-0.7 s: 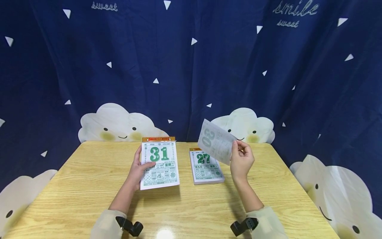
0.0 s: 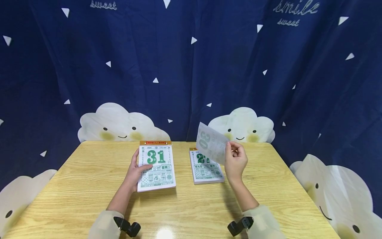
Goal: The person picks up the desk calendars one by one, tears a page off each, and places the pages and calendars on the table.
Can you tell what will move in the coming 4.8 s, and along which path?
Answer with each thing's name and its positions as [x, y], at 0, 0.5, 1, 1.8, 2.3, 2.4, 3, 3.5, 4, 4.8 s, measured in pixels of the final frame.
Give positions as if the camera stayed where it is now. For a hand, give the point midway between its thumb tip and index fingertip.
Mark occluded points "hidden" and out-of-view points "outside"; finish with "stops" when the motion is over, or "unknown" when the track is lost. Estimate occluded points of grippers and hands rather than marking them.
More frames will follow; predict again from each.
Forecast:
tear-off calendar showing 31: [156, 167] [153, 169] [153, 170] [152, 172] [152, 172] [152, 172] [150, 171] [150, 170] [147, 170] [143, 170]
calendar page numbered 30: [213, 143] [203, 146] [198, 149] [194, 153] [183, 158] [179, 158] [173, 167] [176, 169] stops
left hand: [147, 156] [145, 159] [144, 160] [144, 162] [146, 166] [145, 166] [144, 165] [143, 164] [141, 164] [136, 166]
right hand: [229, 143] [219, 145] [215, 146] [210, 148] [196, 154] [193, 156] [177, 173] [172, 180] [171, 181] [171, 186]

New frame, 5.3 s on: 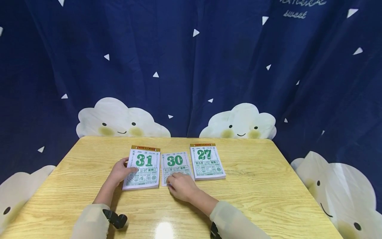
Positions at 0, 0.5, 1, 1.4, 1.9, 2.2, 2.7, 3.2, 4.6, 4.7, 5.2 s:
left hand: [135, 164] [134, 165] [134, 165] [134, 165] [134, 165] [134, 164] [138, 159] [143, 154] [189, 158] [191, 159] [196, 163]
right hand: [171, 185] [170, 184] [170, 185] [170, 185] [170, 184] [172, 180] [179, 174] [192, 166] [221, 161] stops

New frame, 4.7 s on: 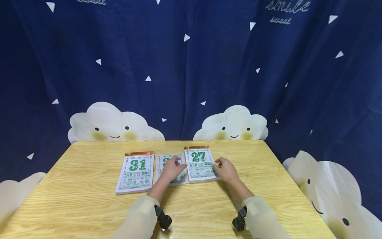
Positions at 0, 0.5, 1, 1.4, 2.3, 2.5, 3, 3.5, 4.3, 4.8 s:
tear-off calendar showing 27, then 28: [201, 164] [201, 164] [200, 164] [201, 164] [201, 164] [201, 164] [202, 163] [202, 159] [196, 149] [191, 148]
calendar page numbered 27: [201, 164] [201, 164] [200, 164] [201, 164] [201, 164] [201, 164] [202, 163] [202, 159] [196, 150] [191, 149]
left hand: [185, 161] [189, 165] [191, 169] [191, 170] [191, 169] [190, 168] [187, 157] [187, 151] [186, 142] [178, 139]
right hand: [215, 163] [215, 165] [214, 166] [214, 164] [214, 163] [214, 163] [215, 162] [216, 158] [212, 149] [209, 148]

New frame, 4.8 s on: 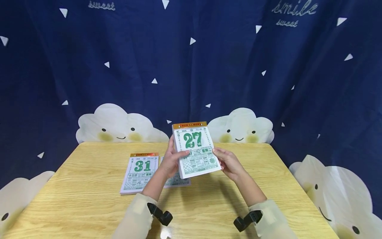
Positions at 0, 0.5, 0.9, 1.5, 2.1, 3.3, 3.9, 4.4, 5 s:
tear-off calendar showing 27, then 28: [196, 149] [192, 149] [189, 150] [185, 152] stops
calendar page numbered 27: [196, 151] [192, 151] [189, 152] [185, 154] stops
left hand: [183, 141] [179, 139] [176, 139] [173, 141] stops
right hand: [214, 150] [210, 150] [210, 148] [203, 150] [185, 170] [176, 180] [176, 179] [184, 168] [189, 161]

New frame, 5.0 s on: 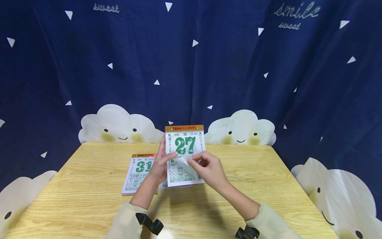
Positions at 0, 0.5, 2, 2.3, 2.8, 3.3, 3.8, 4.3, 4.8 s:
calendar page numbered 27: [187, 153] [189, 154] [193, 149] [192, 148] [192, 148] [193, 145] [194, 145] [196, 143] [196, 142]
left hand: [173, 143] [172, 142] [170, 141] [169, 140] [169, 140] [167, 139] stops
right hand: [191, 162] [198, 155] [209, 145] [211, 145] [211, 145] [213, 143] [214, 141] [215, 138] [216, 138]

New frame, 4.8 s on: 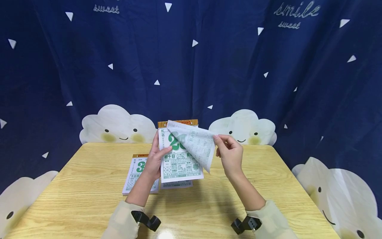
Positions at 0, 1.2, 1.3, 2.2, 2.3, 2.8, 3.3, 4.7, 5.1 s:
calendar page numbered 27: [196, 141] [199, 139] [199, 139] [201, 137] [201, 137] [204, 136] [204, 137] stops
right hand: [216, 138] [223, 136] [222, 136] [225, 134] [225, 134] [229, 133] [230, 133] [233, 134] [234, 134]

